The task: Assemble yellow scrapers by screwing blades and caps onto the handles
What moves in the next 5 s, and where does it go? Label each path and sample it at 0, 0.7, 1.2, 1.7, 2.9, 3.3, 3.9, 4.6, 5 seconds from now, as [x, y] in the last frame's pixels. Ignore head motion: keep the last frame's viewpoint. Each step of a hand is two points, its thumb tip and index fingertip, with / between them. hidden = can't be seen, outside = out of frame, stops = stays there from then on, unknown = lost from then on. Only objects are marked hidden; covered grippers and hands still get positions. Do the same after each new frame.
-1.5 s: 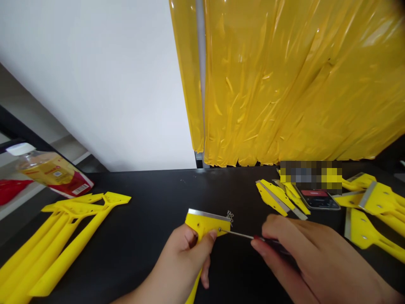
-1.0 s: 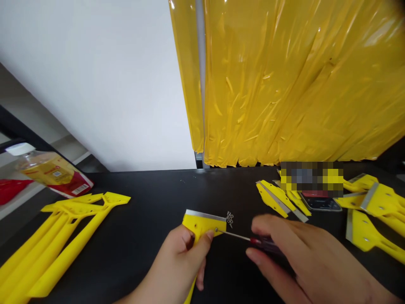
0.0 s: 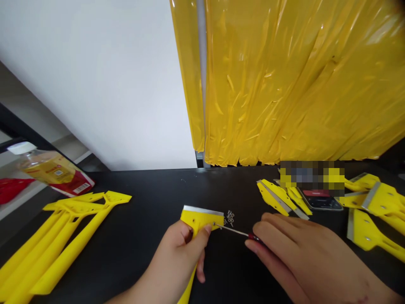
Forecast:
yellow scraper with fitted blade: [198, 228] [198, 228] [200, 229] [196, 234] [193, 232] [206, 255] [239, 293] [225, 285] [195, 237]
small red-handled screwdriver: [252, 236] [253, 235] [254, 234] [252, 232] [246, 228] [254, 213] [265, 234] [260, 230] [255, 194]
left hand: [215, 222]/[205, 264] [215, 223]/[205, 266] [213, 224]/[208, 266] [214, 229]/[206, 266] [192, 201]/[207, 215] [212, 220]/[231, 250] [247, 272]/[264, 288] [233, 251]/[232, 253] [204, 206]/[203, 212]
right hand: [254, 238]/[264, 251] [256, 235]/[261, 250] [256, 236]/[259, 248] [244, 227]/[263, 255] [246, 224]/[235, 223] [243, 216]/[245, 226] [240, 240]/[237, 258] [243, 240]/[233, 247] [255, 199]/[243, 191]

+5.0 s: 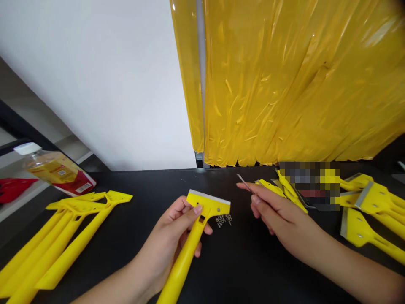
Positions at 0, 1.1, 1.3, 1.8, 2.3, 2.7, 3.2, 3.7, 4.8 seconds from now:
yellow scraper with fitted blade: [195, 234] [193, 229] [193, 229] [194, 231] [195, 230] [197, 231] [197, 231] [211, 257] [214, 266]
small red-handled screwdriver: [252, 193] [257, 194] [256, 196] [262, 191] [261, 198] [261, 199] [269, 202] [269, 212] [261, 216]
small silver screw: hidden hidden [228, 211] [233, 203] [236, 207] [234, 209] [238, 213] [224, 228] [219, 231]
left hand: [203, 204]/[202, 210] [201, 202]/[196, 210] [200, 202]/[196, 209] [199, 202]/[199, 210] [200, 202]/[200, 213] [203, 203]/[199, 216] [204, 204]/[201, 215] [217, 223]/[220, 233] [220, 226]/[223, 240]
right hand: [252, 198]/[241, 190] [255, 185]/[252, 195] [254, 186]/[252, 197] [263, 183]/[260, 193] [260, 188]/[261, 201] [259, 189]/[259, 202] [270, 189]/[267, 200] [278, 198]/[270, 208] [266, 206]/[262, 215]

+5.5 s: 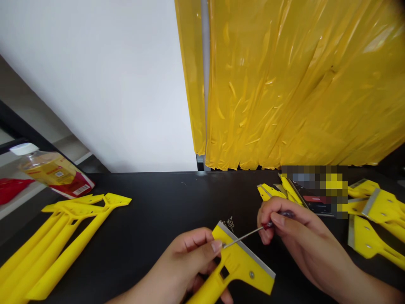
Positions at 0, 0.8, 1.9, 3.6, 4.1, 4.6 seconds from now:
yellow scraper with fitted blade: [218, 281] [219, 278] [216, 272] [214, 272] stops
small red-handled screwdriver: [266, 225] [268, 226] [265, 246] hidden [259, 265] [257, 265]
left hand: [225, 240]/[227, 256] [223, 242]/[220, 252] [224, 236]/[219, 249] [221, 239]/[215, 258] [221, 238]/[213, 258] [221, 236]/[213, 254]
right hand: [269, 213]/[266, 224] [272, 212]/[266, 225] [269, 243]/[265, 247] unknown

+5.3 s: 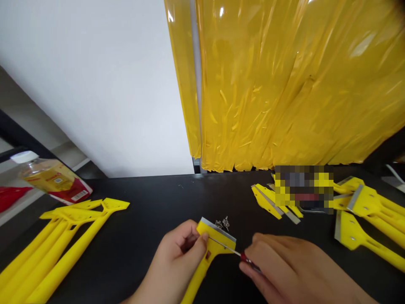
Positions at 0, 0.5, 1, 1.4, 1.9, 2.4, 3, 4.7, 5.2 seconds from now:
yellow scraper with fitted blade: [204, 265] [205, 268] [202, 266] [205, 246] [196, 237] [210, 292] [211, 294] hidden hidden
small red-handled screwdriver: [245, 258] [248, 257] [248, 252] [247, 252] [245, 238] [276, 191] [296, 162] hidden hidden
bare yellow scraper handle: [94, 229] [94, 229] [94, 229] [94, 229] [94, 229] [94, 229] [94, 229] [94, 229] [108, 234]
left hand: [211, 231]/[207, 250] [214, 235]/[209, 252] [210, 234]/[209, 248] [207, 234]/[207, 247] [198, 220]/[197, 232] [218, 248]/[215, 258] [221, 253]/[219, 262] unknown
right hand: [250, 258]/[258, 272] [258, 260]/[255, 267] [250, 255]/[259, 268] [248, 254]/[257, 273] [248, 245]/[245, 253] unknown

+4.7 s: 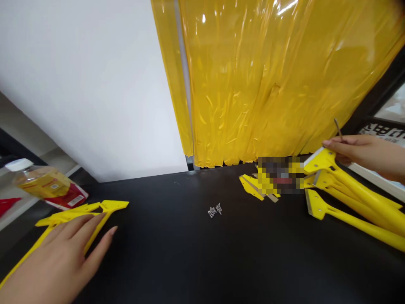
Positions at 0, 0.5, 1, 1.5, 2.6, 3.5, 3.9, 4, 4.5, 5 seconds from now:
small red-handled screwdriver: hidden hidden [303, 142] [287, 149] [260, 186] [262, 191] [258, 193] [256, 193] [256, 197] [254, 199]
bare yellow scraper handle: [99, 226] [116, 225] [140, 223] [191, 225] [192, 226] [193, 229] [193, 231] [193, 231] [194, 234] [197, 242]
flat steel blade: [254, 187] [254, 187] [254, 187] [254, 187] hidden [248, 191] [247, 193] [247, 193] [250, 197] [245, 203]
yellow plastic cap plate: [251, 189] [251, 189] [251, 189] [251, 189] [250, 188] [255, 206] stops

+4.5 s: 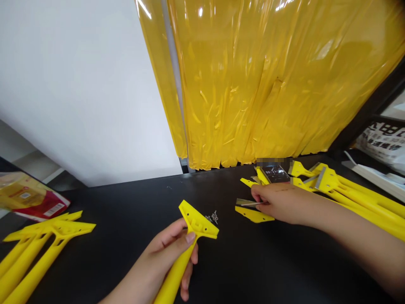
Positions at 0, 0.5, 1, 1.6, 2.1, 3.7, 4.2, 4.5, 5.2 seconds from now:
small red-handled screwdriver: [256, 203] [254, 209] [253, 197] [248, 211] [241, 225] [239, 245] [238, 253] [239, 255] [278, 160]
bare yellow scraper handle: [185, 254] [188, 264] [197, 276] [199, 280] [197, 283] [196, 294] [200, 293] [202, 295] [195, 287]
flat steel blade: [249, 203] [244, 213] [240, 202] [242, 218] [245, 239] [212, 262] [213, 259] [214, 261] [209, 257]
left hand: [198, 229]/[200, 239] [199, 235]/[200, 252] [208, 248]/[211, 261] [212, 252]/[216, 263] [211, 253]/[214, 264] [219, 256]/[216, 267] [216, 250]/[219, 271] [218, 255]/[221, 270] [210, 249]/[209, 270]
right hand: [262, 204]/[263, 205] [242, 217]/[252, 223] [234, 204]/[242, 217] [236, 218]/[236, 226] [240, 231]/[239, 232] [216, 261]/[233, 263] [218, 273]/[228, 276] [219, 278]/[228, 285] [276, 164]/[269, 154]

